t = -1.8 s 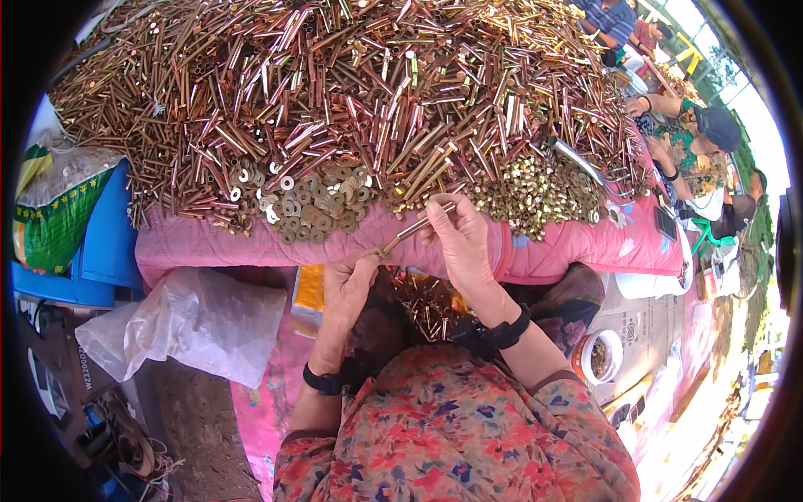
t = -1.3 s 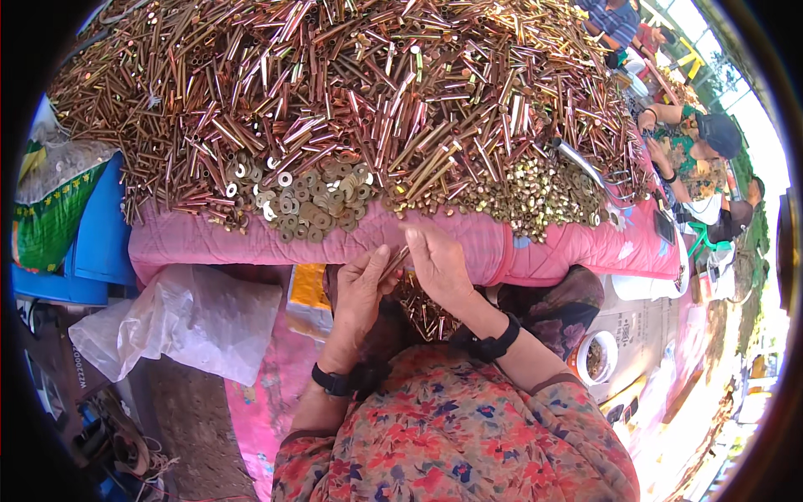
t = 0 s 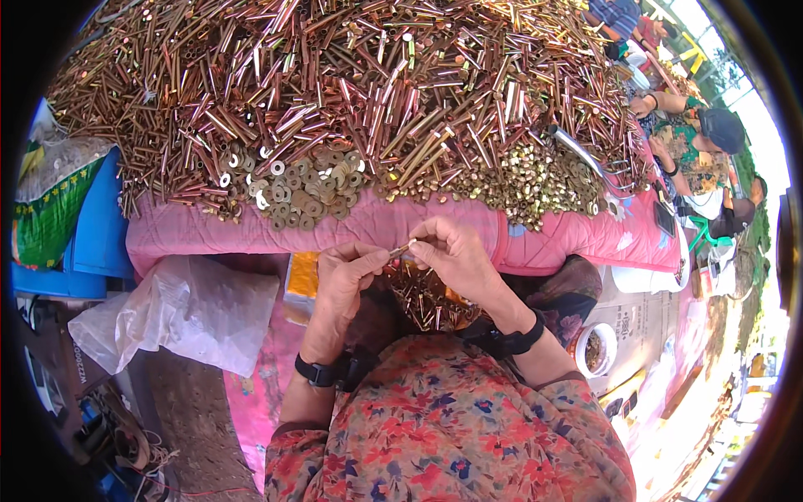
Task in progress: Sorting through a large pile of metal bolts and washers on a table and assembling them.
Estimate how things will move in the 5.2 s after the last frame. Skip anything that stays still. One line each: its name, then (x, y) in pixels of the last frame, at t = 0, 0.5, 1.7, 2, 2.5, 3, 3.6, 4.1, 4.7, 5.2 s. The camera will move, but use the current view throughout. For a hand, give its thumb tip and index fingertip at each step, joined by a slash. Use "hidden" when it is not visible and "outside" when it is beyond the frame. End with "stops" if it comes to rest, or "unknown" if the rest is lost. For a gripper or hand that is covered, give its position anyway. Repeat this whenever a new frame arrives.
brass-coloured bolt with washer: (390, 256) (385, 263) (395, 263) (397, 264) (399, 264) (422, 288) hidden hidden hidden hidden
copper-coloured metal sleeve: (397, 252) (394, 259) (400, 262) (402, 263) (405, 262) (429, 287) hidden hidden hidden hidden
small brass cone nut: (413, 243) (411, 250) (413, 258) (413, 260) hidden hidden hidden hidden hidden hidden
long brass-coloured bolt: hidden hidden hidden hidden hidden hidden hidden hidden (410, 161) (316, 222)
left hand: (385, 253)/(382, 254) (382, 259)/(382, 259) (386, 263)/(385, 262) (387, 264)/(387, 261) (391, 261)/(390, 260) (413, 279)/(416, 273) (264, 176)/(261, 170) (394, 169)/(389, 161) (408, 170)/(399, 168) (299, 228)/(304, 216)
right hand: (414, 246)/(413, 240) (412, 251)/(412, 247) (417, 256)/(420, 255) (413, 256)/(423, 254) (414, 259)/(421, 259) (425, 246)/(433, 262) (417, 243)/(425, 243) (411, 244)/(417, 242) (410, 244)/(415, 244) (355, 202)/(357, 195)

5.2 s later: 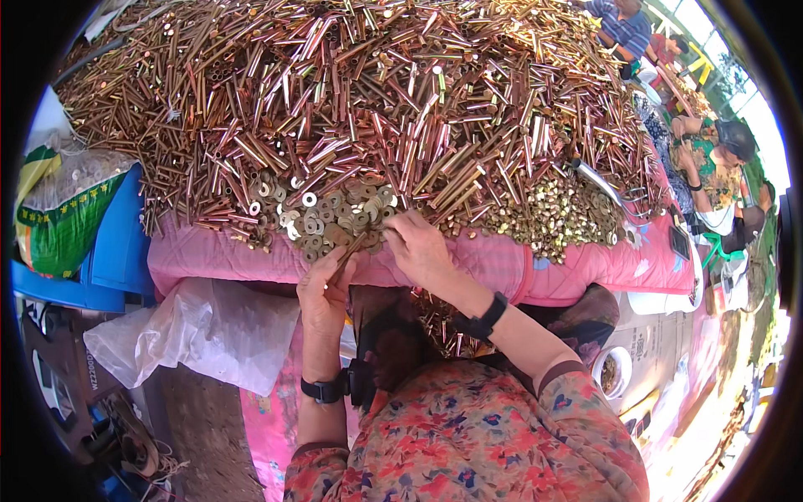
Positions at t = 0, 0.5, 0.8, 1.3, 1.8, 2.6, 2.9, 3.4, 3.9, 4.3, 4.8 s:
long brass-coloured bolt: (348, 256) (353, 252) (366, 251) (391, 257) (368, 249) (384, 286) (394, 275) (390, 272) (405, 287) (409, 290) (421, 288)
flat metal washer: hidden hidden (375, 226) (391, 263) (366, 261) hidden hidden hidden hidden hidden hidden
copper-coloured metal sleeve: hidden hidden hidden hidden hidden (412, 257) (400, 265) (394, 263) (417, 276) (420, 280) (429, 284)
left hand: (330, 262)/(334, 250) (342, 271)/(339, 259) (355, 269)/(351, 259) (382, 262)/(389, 270) (359, 265)/(369, 267) (373, 271)/(377, 265) (386, 274)/(395, 277) (381, 275)/(384, 277) (401, 277)/(403, 285) (405, 279)/(406, 287) (414, 285)/(415, 289)
right hand: (385, 237)/(388, 230) (371, 233)/(368, 225) (384, 232)/(381, 226) (405, 250)/(399, 238) (409, 189)/(407, 184) (424, 242)/(424, 242) (410, 271)/(413, 264) (426, 246)/(426, 234) (446, 264)/(437, 251) (445, 273)/(440, 261) (443, 276)/(446, 275)

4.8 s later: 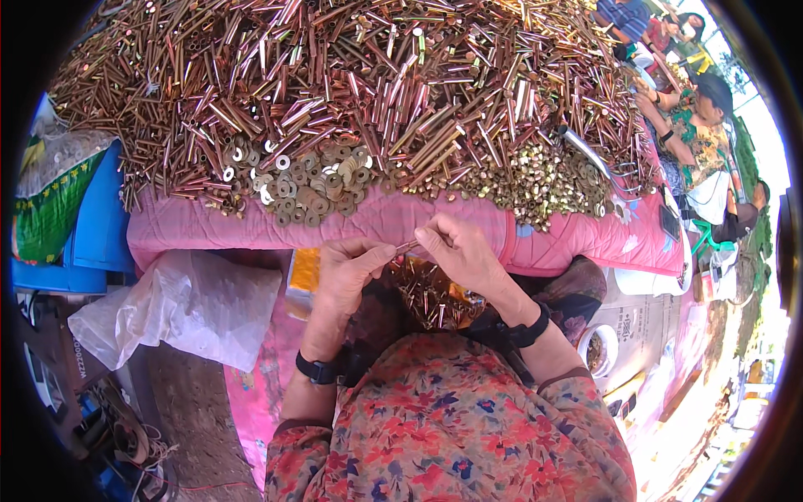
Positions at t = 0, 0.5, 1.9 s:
right hand: (420, 238)/(424, 238) (423, 238)/(426, 250) (426, 259)/(422, 251)

